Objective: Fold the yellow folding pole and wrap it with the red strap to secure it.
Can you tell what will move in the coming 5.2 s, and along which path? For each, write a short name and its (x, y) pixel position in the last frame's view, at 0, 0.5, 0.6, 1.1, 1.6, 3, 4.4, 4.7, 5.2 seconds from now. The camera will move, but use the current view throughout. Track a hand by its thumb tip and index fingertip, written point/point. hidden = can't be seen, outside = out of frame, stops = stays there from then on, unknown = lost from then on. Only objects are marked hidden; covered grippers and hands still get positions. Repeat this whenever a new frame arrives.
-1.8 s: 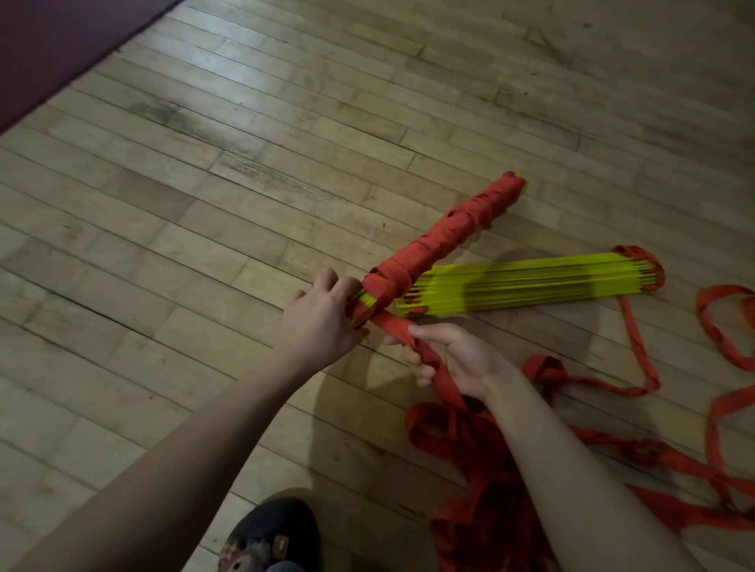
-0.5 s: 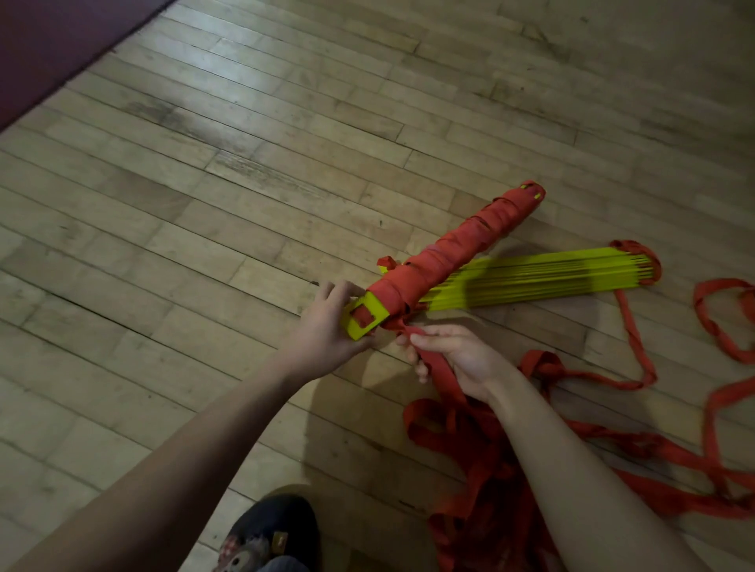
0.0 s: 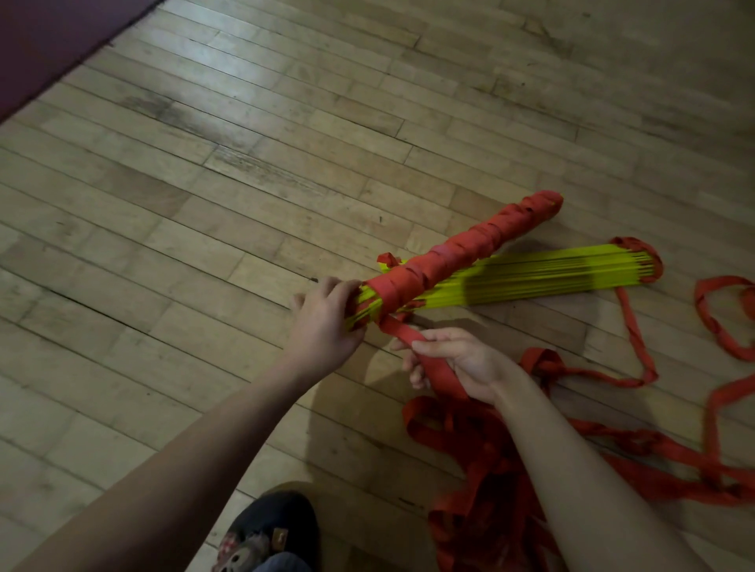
yellow folding pole wrapped in red strap: (453, 256) (459, 262) (459, 263) (461, 258) (462, 262) (478, 268) (431, 237) (425, 238) (421, 239)
left hand: (363, 326)/(359, 282) (385, 331)/(378, 300) (380, 332)/(375, 298) (372, 314)/(369, 292) (373, 328)/(364, 294) (375, 322)/(365, 294) (363, 325)/(360, 286) (355, 335)/(344, 279) (357, 331)/(355, 286)
right hand: (410, 347)/(391, 348) (417, 329)/(400, 339) (416, 332)/(400, 344) (399, 333)/(387, 344) (417, 321)/(402, 331) (412, 355)/(399, 362) (389, 346)/(382, 348) (386, 364)/(381, 354) (389, 367)/(378, 352)

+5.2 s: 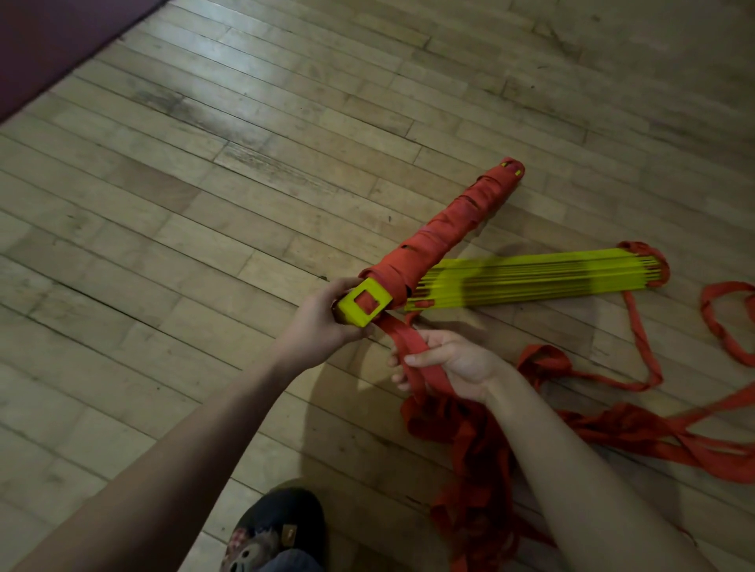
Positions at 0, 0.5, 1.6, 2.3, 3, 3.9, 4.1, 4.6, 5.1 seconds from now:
yellow folding pole wrapped in red strap: (434, 239) (439, 236) (443, 258) (447, 262) (465, 266) (482, 278) (482, 277) (487, 286) (483, 289)
left hand: (368, 329)/(367, 285) (372, 309)/(368, 272) (354, 342)/(356, 314) (359, 343)/(360, 320) (373, 333)/(357, 293) (395, 343)/(396, 311) (383, 340)/(379, 289) (388, 370)/(398, 315) (397, 365)/(403, 328)
right hand: (400, 366)/(389, 350) (400, 345)/(390, 345) (395, 351)/(388, 351) (380, 352)/(371, 355) (395, 347)/(391, 354) (422, 356)/(416, 361) (414, 350)/(405, 352) (415, 351)/(409, 360) (418, 353)/(412, 363)

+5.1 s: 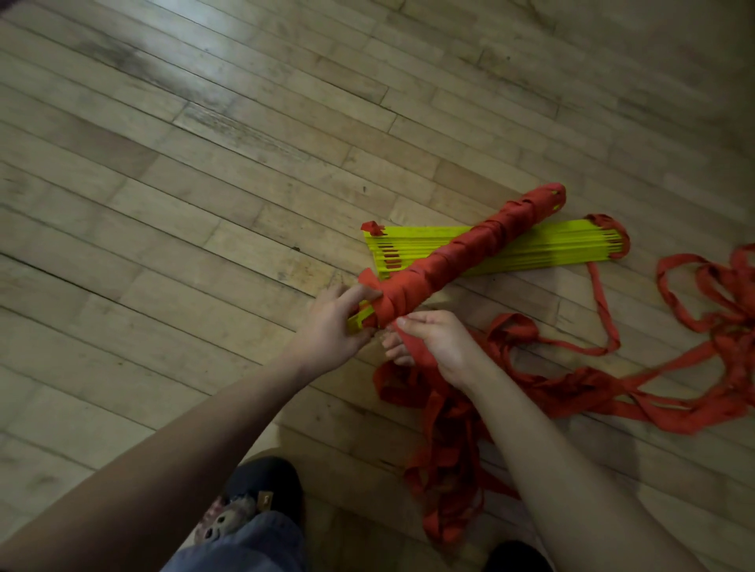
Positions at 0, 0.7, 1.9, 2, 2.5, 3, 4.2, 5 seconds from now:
yellow folding pole wrapped in red strap: (458, 256) (407, 198) (415, 218) (417, 219) (414, 210) (421, 225) (444, 251) (453, 256)
left hand: (372, 333)/(378, 297) (327, 284)/(348, 259) (354, 324)/(334, 301) (358, 325)/(335, 300) (339, 297)/(327, 274) (323, 313)/(339, 265) (352, 338)/(359, 288) (346, 335)/(340, 286)
right hand: (393, 322)/(387, 330) (363, 295)/(358, 305) (373, 314)/(364, 327) (377, 313)/(368, 328) (375, 305)/(365, 321) (371, 286)/(365, 291) (386, 310)/(382, 313) (387, 310)/(381, 313)

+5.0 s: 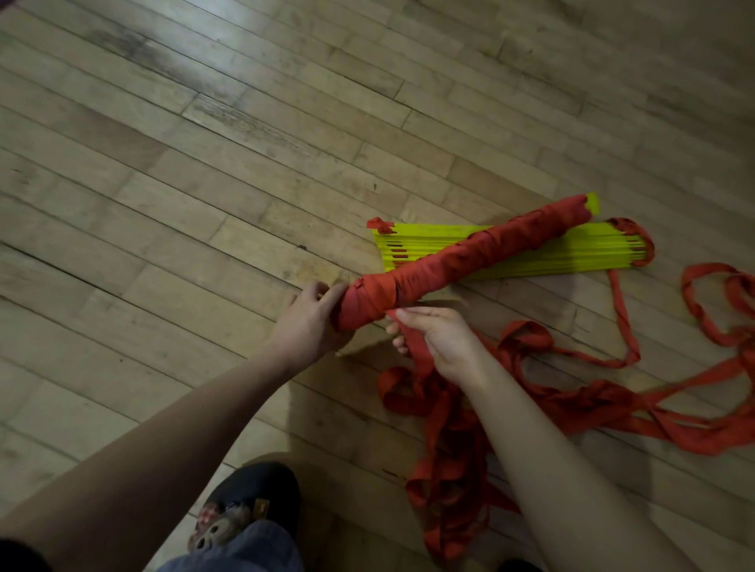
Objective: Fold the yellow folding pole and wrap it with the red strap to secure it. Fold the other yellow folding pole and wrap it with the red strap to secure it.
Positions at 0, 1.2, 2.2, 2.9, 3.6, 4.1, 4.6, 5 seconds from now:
yellow folding pole wrapped in red strap: (465, 259) (468, 293) (464, 267) (466, 271) (465, 269) (353, 192) (353, 205) (355, 198)
left hand: (350, 339)/(345, 287) (343, 345)/(340, 301) (338, 310)/(334, 274) (342, 318)/(338, 277) (360, 317)/(336, 282) (273, 271)/(239, 246) (264, 296)/(246, 257) (297, 277)/(287, 247)
right hand: (394, 315)/(387, 318) (385, 343)/(380, 353) (387, 304)/(382, 326) (370, 332)/(368, 271) (369, 320)/(355, 268) (272, 269)/(243, 214) (269, 280)/(249, 243) (332, 270)/(316, 228)

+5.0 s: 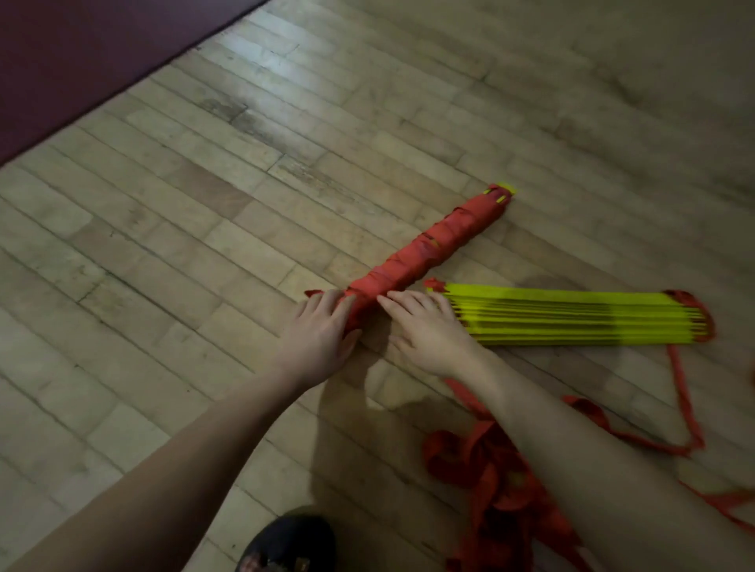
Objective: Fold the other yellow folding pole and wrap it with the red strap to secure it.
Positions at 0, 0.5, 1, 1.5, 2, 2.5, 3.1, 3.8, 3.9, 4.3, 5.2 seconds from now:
yellow folding pole wrapped in red strap: (413, 259) (407, 273) stops
yellow slatted folding pole with loose red straps: (569, 316) (569, 316) (561, 314) (550, 334) (545, 387) (545, 373) (542, 350) (686, 231) outside hidden outside
left hand: (358, 334)/(350, 304) (521, 303)/(512, 274) (518, 347)/(520, 295) (506, 350)/(499, 330) (478, 382)/(471, 371) (486, 407)/(479, 361) (491, 357)/(480, 341) (586, 291)/(565, 274) (657, 286)/(641, 236) unknown
right hand: (389, 330)/(378, 288) (544, 327)/(548, 287) (536, 340)/(544, 294) (533, 350)/(532, 335) (529, 390)/(519, 372) (521, 405)/(528, 364) (524, 384)/(539, 329) (620, 244)/(654, 241) (680, 223)/(727, 209) unknown

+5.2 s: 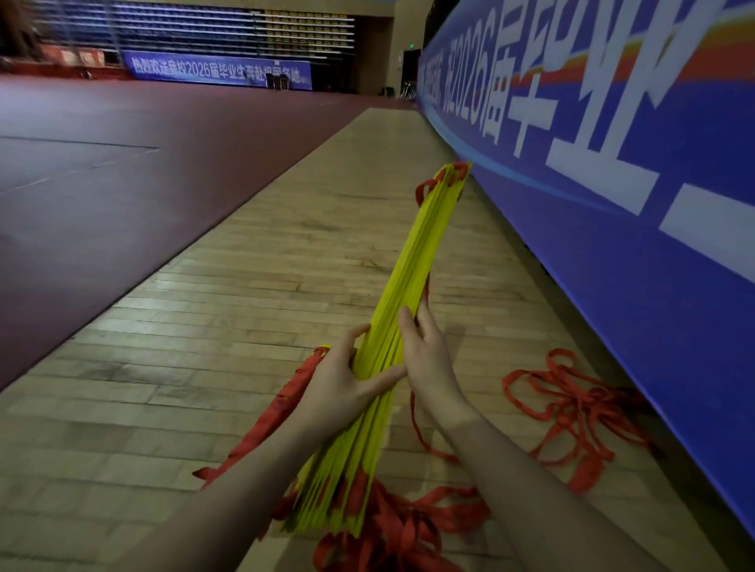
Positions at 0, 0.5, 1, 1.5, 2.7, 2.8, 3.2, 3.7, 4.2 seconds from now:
yellow slatted folding pole with loose red straps: (389, 336) (377, 330) (343, 412) (328, 473) (326, 460) (326, 461) (316, 465) (307, 442) (279, 388)
left hand: (402, 369)/(377, 327) (373, 371)/(368, 336) (347, 436)/(326, 403) (314, 479)/(306, 454) (320, 475)/(303, 452) (316, 470)/(305, 453) (324, 474)/(305, 456) (311, 455)/(302, 447) (289, 401)/(286, 388)
right hand: (398, 307)/(407, 283) (385, 330)/(397, 305) (346, 409)/(354, 392) (347, 456)/(348, 449) (332, 460)/(338, 462) (333, 459)/(336, 459) (326, 454)/(327, 452) (324, 451)/(326, 438) (291, 488)/(283, 482)

